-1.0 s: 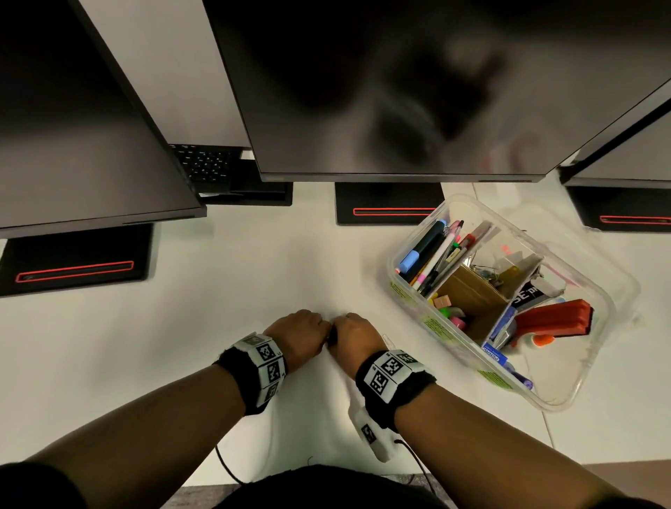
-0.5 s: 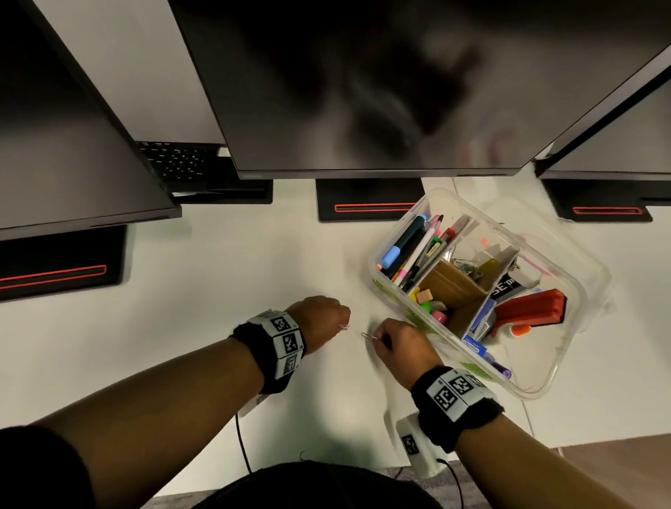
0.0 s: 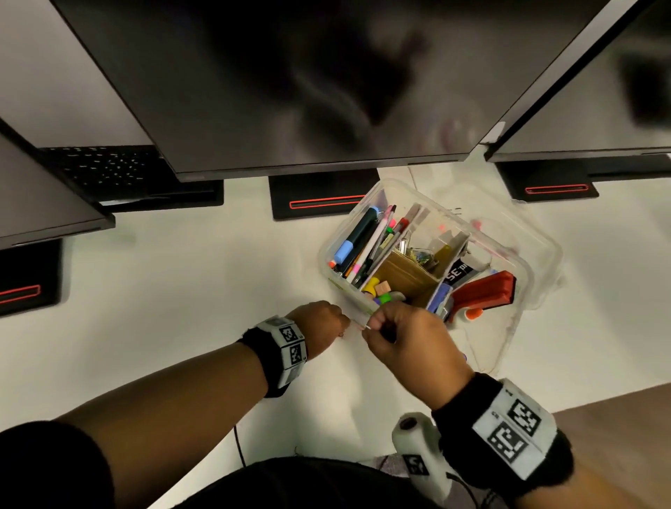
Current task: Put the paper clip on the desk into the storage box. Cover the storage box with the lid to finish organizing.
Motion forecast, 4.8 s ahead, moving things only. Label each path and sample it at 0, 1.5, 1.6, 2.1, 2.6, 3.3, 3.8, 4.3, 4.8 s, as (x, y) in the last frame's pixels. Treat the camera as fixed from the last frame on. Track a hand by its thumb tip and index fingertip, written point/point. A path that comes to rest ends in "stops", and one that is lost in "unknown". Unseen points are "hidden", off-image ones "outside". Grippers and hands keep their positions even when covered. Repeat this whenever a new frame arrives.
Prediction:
clear plastic storage box with stationery: (425, 275) (430, 283) (426, 283) (366, 272) (344, 290) stops
clear lid with pink handle: (493, 239) (493, 239) (499, 239) (499, 222) (474, 208) (337, 257) (338, 268) (347, 266) (342, 266)
left hand: (337, 325)/(338, 323) (380, 235)/(387, 204) (357, 240)/(369, 202) (262, 278)/(279, 231) (325, 240)/(303, 157) (254, 229)/(245, 225) (258, 244)/(232, 229) (237, 240)/(240, 222) (249, 240)/(243, 225)
right hand: (365, 330)/(365, 339) (497, 289)/(504, 274) (488, 303)/(496, 282) (558, 269)/(548, 248) (633, 89)/(607, 64) (410, 235)/(422, 185) (433, 257)/(433, 226) (443, 251)/(447, 224) (439, 254)/(446, 251)

